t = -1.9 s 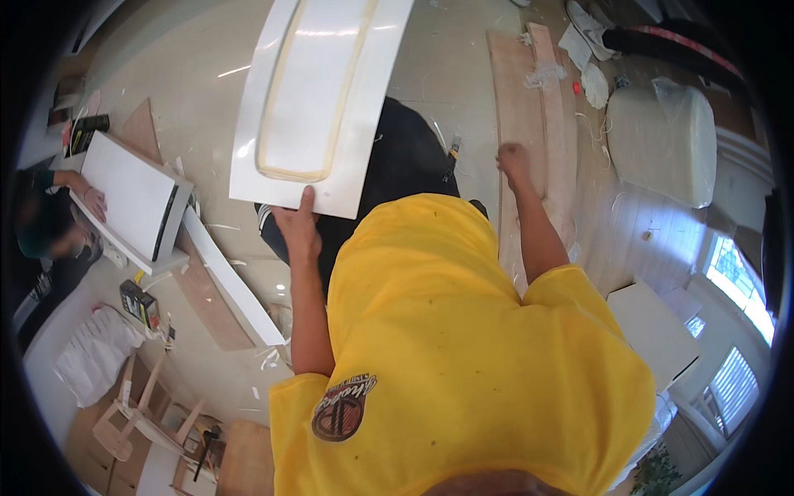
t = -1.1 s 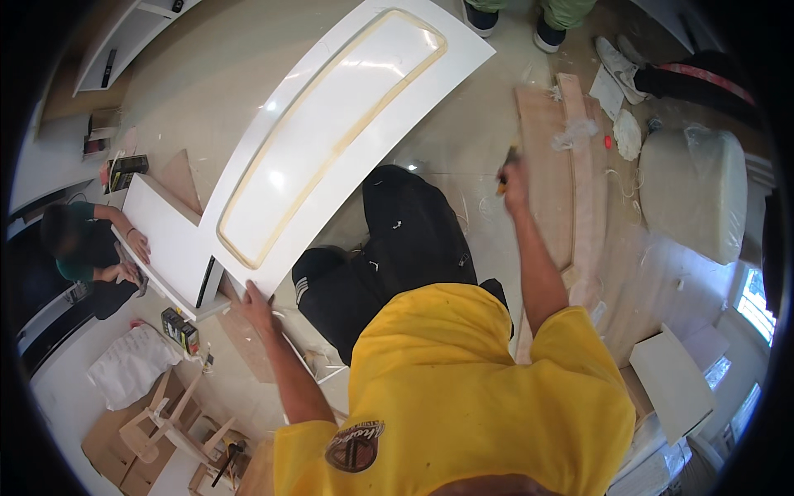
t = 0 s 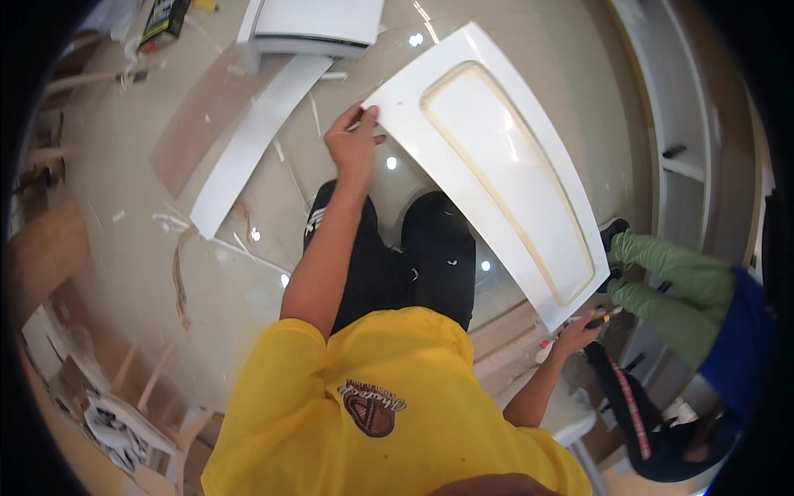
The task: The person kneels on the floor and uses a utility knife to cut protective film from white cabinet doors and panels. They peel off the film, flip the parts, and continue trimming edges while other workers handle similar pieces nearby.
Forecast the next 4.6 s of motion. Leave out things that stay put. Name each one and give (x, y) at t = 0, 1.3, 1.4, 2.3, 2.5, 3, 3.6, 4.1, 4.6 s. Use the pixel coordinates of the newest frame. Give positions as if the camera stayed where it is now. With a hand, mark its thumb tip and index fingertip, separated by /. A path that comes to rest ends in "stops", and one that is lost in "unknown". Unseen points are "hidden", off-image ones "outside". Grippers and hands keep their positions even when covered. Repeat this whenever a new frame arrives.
white drawer with grooved front panel: (502, 167) (441, 102) (441, 103) (465, 117) (463, 121) (460, 122) (463, 120) (449, 109) (448, 109)
yellow and black utility knife: (602, 320) (342, 96) (344, 98) (391, 88) (383, 88) (361, 98) (358, 105) (344, 99) (339, 103)
left hand: (374, 107)/(366, 103) (378, 132)/(380, 136) (377, 132)/(380, 135) (380, 129)/(375, 116) (374, 135)/(367, 128) (369, 132)/(369, 134) (372, 133)/(375, 137) (376, 125)/(382, 131) (376, 125)/(382, 131)
right hand: (586, 308)/(590, 311) (404, 146)/(405, 135) (405, 150)/(406, 137) (415, 139)/(424, 136) (400, 138)/(412, 136) (394, 149)/(404, 141) (396, 152)/(404, 144) (402, 144)/(411, 139) (402, 145)/(411, 140)

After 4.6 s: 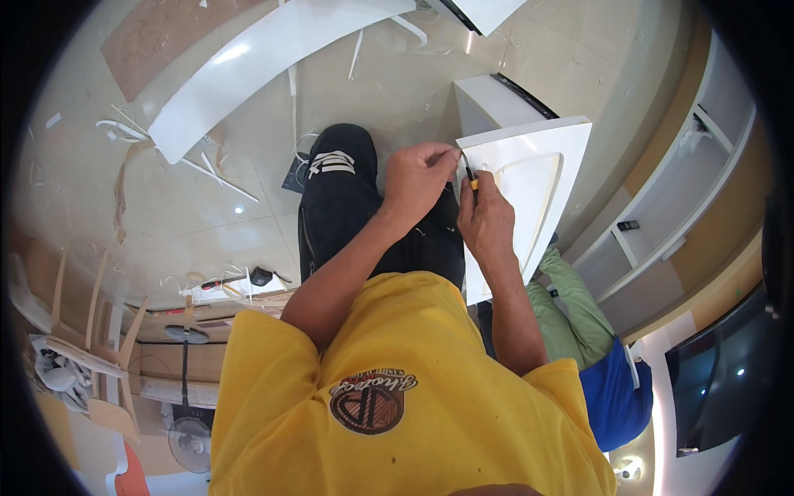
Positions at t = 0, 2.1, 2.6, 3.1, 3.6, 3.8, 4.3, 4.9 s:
white drawer with grooved front panel: (526, 198) (529, 188) (521, 181) (518, 196) (534, 190) (542, 190) (535, 189) (535, 189)
yellow and black utility knife: (473, 184) (488, 166) (478, 156) (505, 181) (517, 173) (538, 162) (461, 220) (460, 216)
left hand: (455, 154)/(454, 156) (462, 133)/(456, 142) (462, 128)/(454, 133) (450, 130)/(453, 137) (400, 185)/(400, 177) (394, 185)/(394, 177) (369, 208)/(369, 198) (361, 202)/(353, 183)
right hand: (465, 184)/(475, 185) (475, 166)/(485, 173) (468, 158)/(480, 163) (468, 183)/(496, 182) (490, 178)/(519, 167) (509, 167)/(538, 160) (468, 225)/(472, 218) (459, 222)/(463, 221)

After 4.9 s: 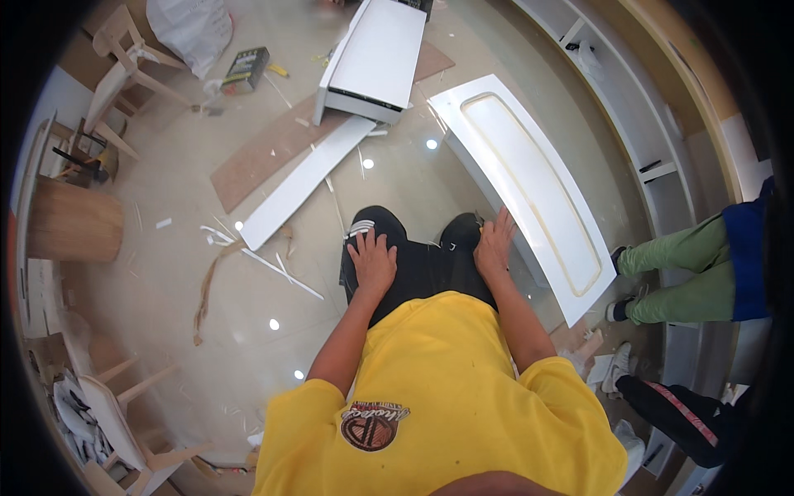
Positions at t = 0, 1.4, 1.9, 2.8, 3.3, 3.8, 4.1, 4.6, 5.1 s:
white drawer with grooved front panel: (531, 186) (531, 186) (536, 198) (535, 176) (525, 182) (510, 178) stops
yellow and black utility knife: (481, 228) (498, 254) (548, 260) (595, 228) (543, 262) (519, 250) stops
left hand: (393, 250)/(381, 237) (384, 242)/(367, 227) (389, 242)/(373, 228) unknown
right hand: (486, 236)/(487, 231) (495, 255)/(508, 242) (544, 268)/(556, 258) (585, 240)/(594, 225) (539, 272)/(551, 260) (519, 264)/(528, 252) stops

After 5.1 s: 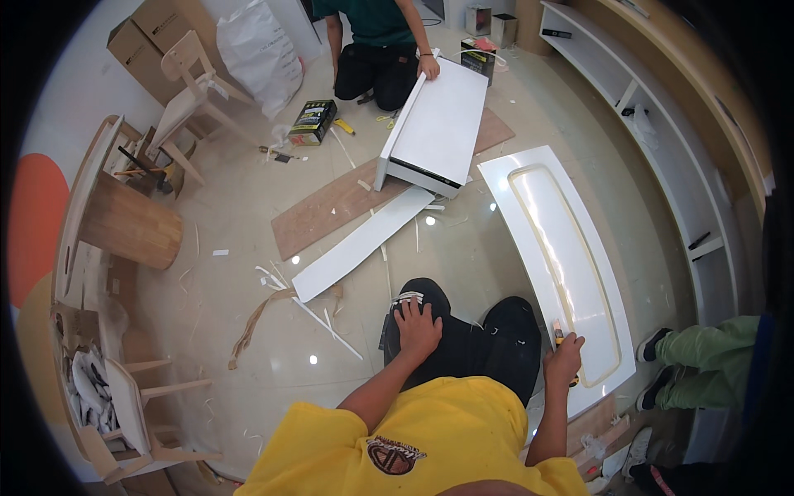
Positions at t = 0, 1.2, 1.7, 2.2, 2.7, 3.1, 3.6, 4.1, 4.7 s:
white drawer with grooved front panel: (561, 260) (563, 258) (565, 266) (580, 264) (562, 285) (553, 295) (547, 281) (547, 281) (547, 231)
yellow and black utility knife: (560, 339) (562, 342) (563, 339) (631, 306) (627, 317) (635, 328) (570, 422) (590, 377) (580, 344)
left hand: (439, 321)/(426, 305) (440, 321)/(428, 305) (439, 320)/(426, 304) (437, 320)/(425, 305) (435, 322)/(424, 306) (435, 322)/(426, 305) (432, 318)/(422, 302) (434, 321)/(425, 305) (534, 223)/(512, 215)
right hand: (554, 354)/(568, 343) (555, 351)/(570, 343) (555, 350)/(571, 340) (623, 317)/(630, 310) (617, 323)/(618, 322) (623, 323)/(632, 324) (594, 415)/(596, 412) (607, 369)/(609, 369) (594, 323)/(595, 330)

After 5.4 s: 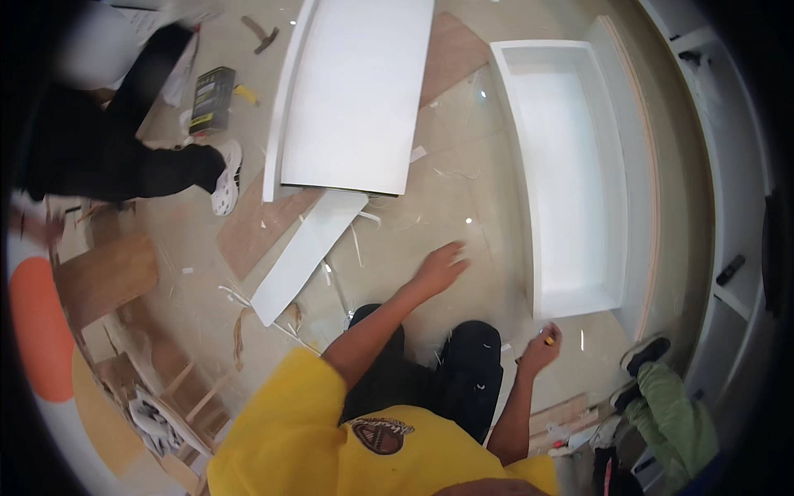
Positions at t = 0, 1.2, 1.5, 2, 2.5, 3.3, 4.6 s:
white drawer with plain glossy front: (354, 93) (377, 82) (372, 125) (402, 195) (420, 269) (454, 323) (490, 332)
yellow and black utility knife: (550, 340) (309, 158) (357, 219) (390, 321) (471, 370) (514, 407) (491, 432)
left hand: (463, 264)/(457, 243) (375, 302)/(365, 292) (319, 245)/(319, 238) (362, 264)/(379, 260) (379, 333)/(382, 312) (429, 394)/(431, 375) (447, 385)/(454, 368)
right hand: (545, 322)/(547, 320) (303, 172)/(318, 157) (335, 231)/(358, 222) (374, 326)/(393, 320) (454, 376)/(469, 369) (509, 411)/(516, 404) (511, 421)/(508, 422)

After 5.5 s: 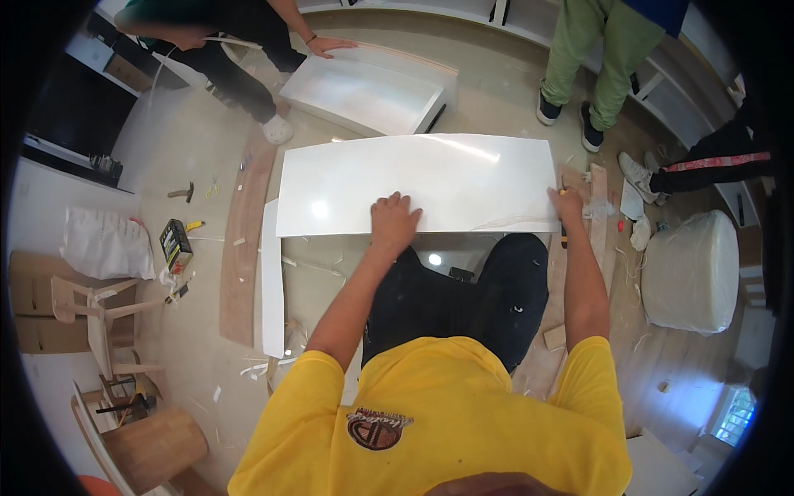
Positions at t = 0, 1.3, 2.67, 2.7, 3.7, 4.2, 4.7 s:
white drawer with grooved front panel: (375, 87) (375, 87) (375, 87) (375, 87) (369, 104) (367, 103) (351, 88)
white drawer with plain glossy front: (416, 184) (416, 185) (430, 192) (441, 189) (396, 188) stops
yellow and black utility knife: (564, 211) (563, 202) (547, 306) (553, 314) hidden hidden hidden
left hand: (414, 213)/(401, 200) (337, 191)/(313, 183) (333, 188)/(310, 178) (337, 187)/(313, 177) (348, 157)/(344, 150) stops
right hand: (546, 189)/(557, 194) (546, 190)/(562, 202) (545, 271)/(549, 277) (541, 286)/(547, 287) (464, 87)/(458, 110) (453, 86)/(447, 89) (438, 68)/(446, 68)

